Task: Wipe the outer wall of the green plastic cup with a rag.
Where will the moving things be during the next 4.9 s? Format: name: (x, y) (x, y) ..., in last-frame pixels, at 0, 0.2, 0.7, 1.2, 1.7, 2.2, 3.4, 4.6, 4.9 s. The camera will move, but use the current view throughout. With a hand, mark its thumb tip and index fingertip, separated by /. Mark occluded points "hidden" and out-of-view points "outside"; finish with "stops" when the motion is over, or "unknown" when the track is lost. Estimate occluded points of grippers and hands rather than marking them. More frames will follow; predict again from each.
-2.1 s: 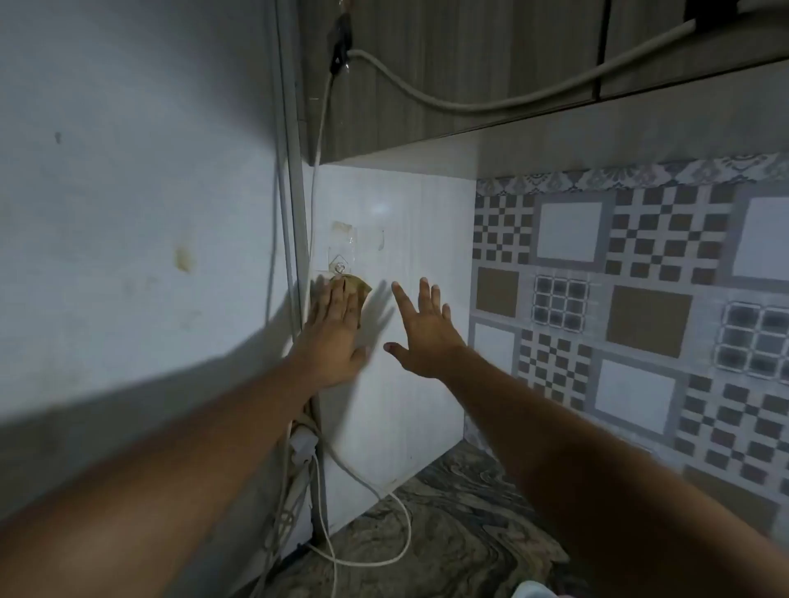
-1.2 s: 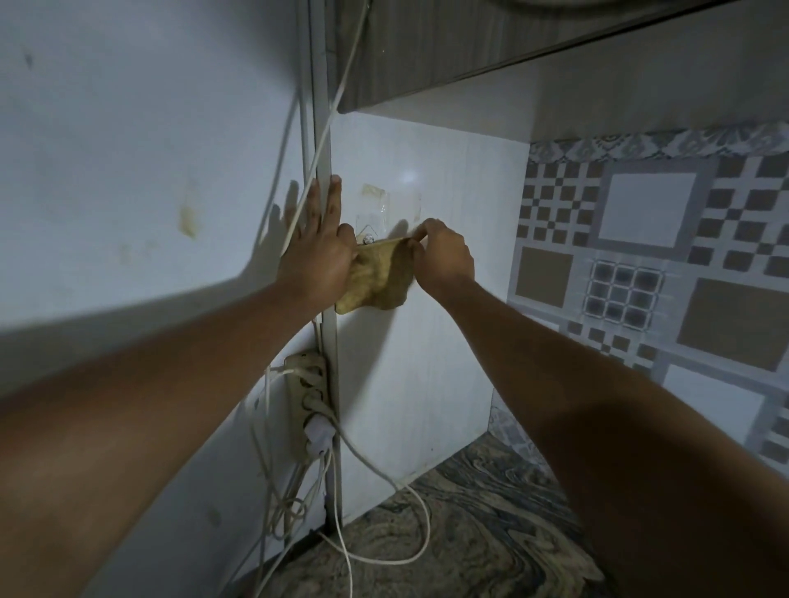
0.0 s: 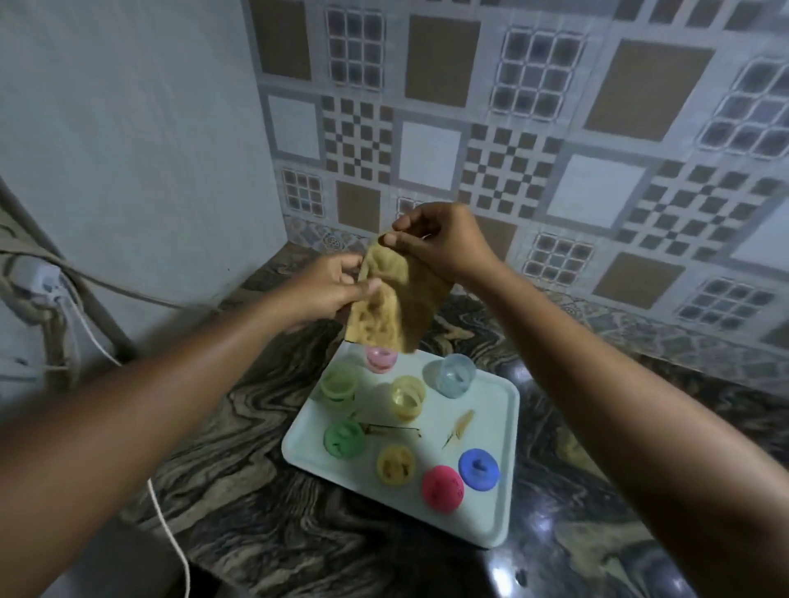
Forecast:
yellow-brown rag: (394, 296) (383, 303) (334, 323) (396, 372) (395, 338) (404, 317) (414, 306) (443, 330) (431, 328)
green plastic cup: (339, 382) (339, 382) (339, 382) (339, 382) (358, 347) (374, 319) (398, 324) (411, 309) (405, 315)
left hand: (380, 282)/(386, 279) (354, 296)/(370, 284) (341, 292)/(341, 282) (313, 402)/(324, 384) (346, 349)/(350, 341) (350, 355)/(370, 271) (393, 360)/(385, 276) (377, 350)/(384, 257) (368, 337)/(389, 260)
right hand: (388, 243)/(400, 237) (387, 238)/(389, 246) (349, 318)/(348, 305) (412, 361)/(398, 352) (409, 333)/(394, 315) (357, 360)/(403, 294) (390, 358)/(436, 295) (409, 362)/(443, 311) (393, 347)/(446, 294)

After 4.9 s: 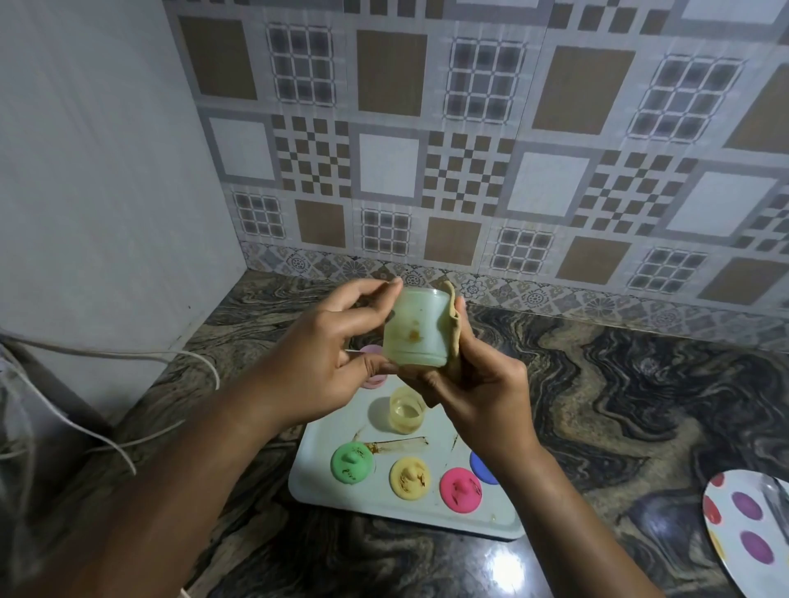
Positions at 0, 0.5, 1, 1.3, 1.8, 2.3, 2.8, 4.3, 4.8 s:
yellow-brown rag: (452, 335) (442, 333) (451, 326) (431, 326) (451, 323) (432, 311) (438, 313) (437, 312) (448, 306)
green plastic cup: (417, 327) (411, 344) (418, 335) (407, 344) (417, 330) (405, 322) (407, 319) (409, 329) (418, 318)
left hand: (386, 355)/(399, 275) (393, 313)/(402, 304) (391, 307)/(403, 292) (404, 310)/(412, 295) (395, 294)/(403, 279) (378, 297)/(391, 281) (377, 299)/(390, 287) (415, 299)/(410, 283) (394, 283)/(401, 271)
right hand: (416, 361)/(450, 300) (394, 388)/(451, 309) (412, 363)/(458, 298) (399, 375)/(443, 312) (402, 367)/(456, 302) (395, 362)/(443, 293) (395, 357)/(451, 289) (403, 357)/(445, 299) (404, 353)/(452, 290)

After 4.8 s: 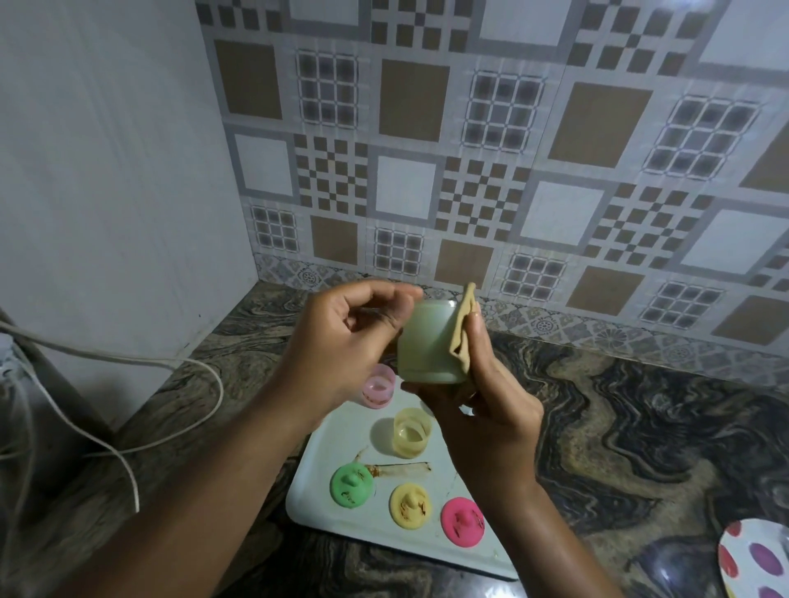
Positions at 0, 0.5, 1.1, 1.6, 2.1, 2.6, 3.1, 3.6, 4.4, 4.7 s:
green plastic cup: (430, 342) (432, 335) (428, 346) (430, 341) (440, 333) (438, 328) (429, 335) (427, 342) (432, 332) (422, 344)
left hand: (410, 305)/(416, 293) (405, 304)/(418, 288) (441, 330)/(434, 311) (424, 322)/(432, 295) (408, 307)/(419, 293) (403, 308)/(419, 292) (404, 308)/(414, 296) (418, 320)/(421, 302) (402, 317)/(415, 291) (429, 335)/(422, 306)
right hand: (415, 376)/(466, 315) (423, 367)/(479, 313) (420, 372)/(459, 315) (423, 374)/(471, 317) (433, 371)/(481, 312) (436, 360)/(489, 307) (421, 365)/(476, 312) (422, 372)/(465, 320) (416, 369)/(477, 304) (416, 367)/(461, 313)

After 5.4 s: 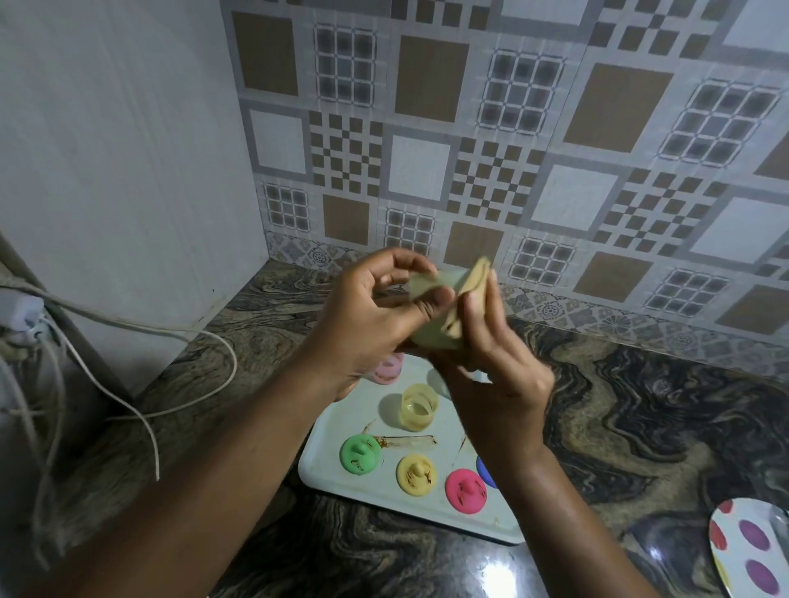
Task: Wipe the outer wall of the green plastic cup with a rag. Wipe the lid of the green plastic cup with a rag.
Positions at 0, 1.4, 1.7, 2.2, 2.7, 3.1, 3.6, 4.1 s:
yellow-brown rag: (466, 296) (478, 293) (491, 297) (491, 293) (483, 295) (472, 293) (417, 352) (393, 372)
green plastic cup: (435, 311) (445, 308) (454, 304) (453, 300) (448, 309) (440, 308) (405, 305) (324, 328)
left hand: (450, 298)/(438, 277) (440, 289)/(443, 265) (423, 283)/(441, 266) (435, 287)/(438, 267) (448, 295)/(450, 260) (419, 289)/(428, 270) (379, 289)/(385, 280) (312, 326)/(313, 325)
right hand: (431, 342)/(471, 289) (436, 344)/(485, 289) (439, 337)/(498, 275) (440, 331)/(494, 269) (443, 339)/(492, 287) (441, 343)/(473, 288) (420, 390)/(418, 355) (403, 350)/(396, 335)

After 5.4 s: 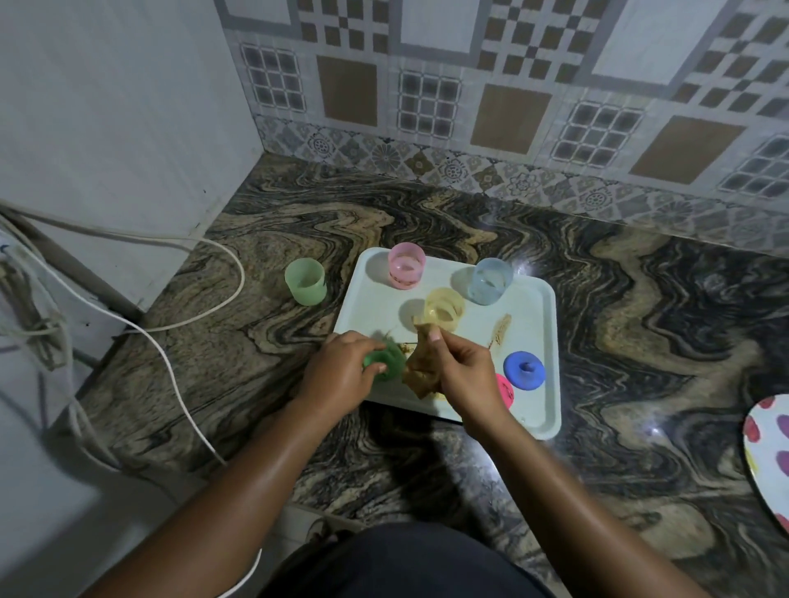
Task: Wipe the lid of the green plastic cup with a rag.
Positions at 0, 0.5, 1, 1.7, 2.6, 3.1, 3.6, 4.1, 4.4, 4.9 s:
yellow-brown rag: (422, 364) (430, 377) (434, 329) (442, 311) (419, 312) (421, 301) (414, 307) (415, 314) (413, 312) (448, 337)
green cup lid with knob: (386, 361) (399, 348) (412, 324) (398, 319) (388, 326) (391, 331) (404, 344) (388, 324) (391, 329) (394, 332)
left hand: (383, 364)/(383, 343) (389, 348)/(390, 343) (391, 333)/(400, 325) (371, 321)/(372, 295) (374, 331)/(360, 297) (362, 327)/(361, 289) (378, 350)/(378, 300) (360, 331)/(365, 290) (367, 336)/(368, 294) (378, 342)/(369, 294)
right hand: (434, 328)/(420, 358) (442, 341)/(426, 369) (449, 326)/(442, 298) (463, 308)/(454, 283) (438, 322)/(425, 298) (439, 307)/(427, 285) (434, 320)/(418, 299) (416, 331)/(421, 310) (422, 333)/(411, 310) (425, 323)/(430, 309)

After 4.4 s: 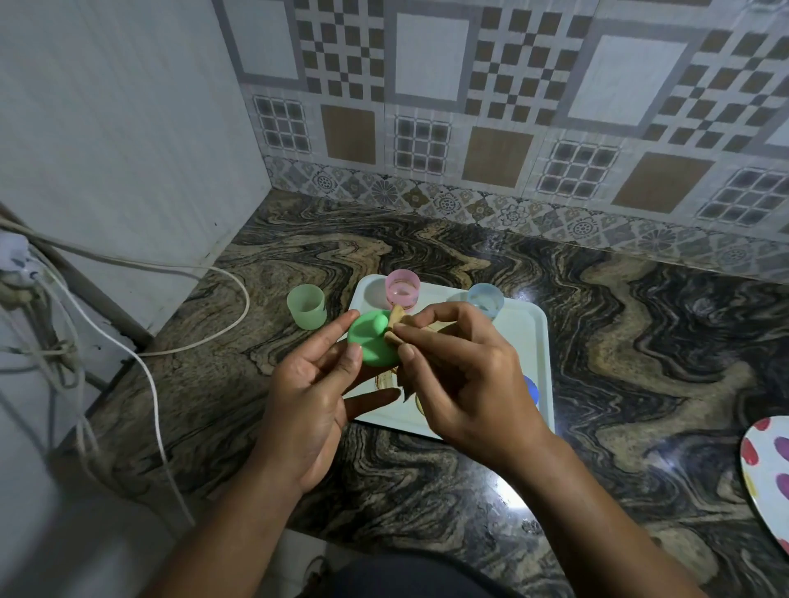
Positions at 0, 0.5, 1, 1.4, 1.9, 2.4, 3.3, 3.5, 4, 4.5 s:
yellow-brown rag: (401, 328) (434, 351) (433, 355) (430, 354) (433, 355) (428, 330) (419, 341) (406, 340) (427, 341) (414, 340)
left hand: (359, 350)/(361, 312) (368, 355)/(361, 312) (368, 354)/(361, 311) (366, 355)/(361, 312) (364, 347)/(361, 304) (364, 342)/(369, 308) (387, 338)/(371, 302) (358, 338)/(366, 306) (366, 340)/(365, 305) (360, 338)/(359, 302)
right hand: (409, 347)/(399, 326) (412, 338)/(416, 325) (413, 340)/(406, 321) (413, 340)/(400, 327) (406, 337)/(403, 324) (418, 311)/(413, 306) (422, 332)/(410, 312) (423, 339)/(414, 319) (446, 315)/(429, 305) (431, 315)/(418, 306)

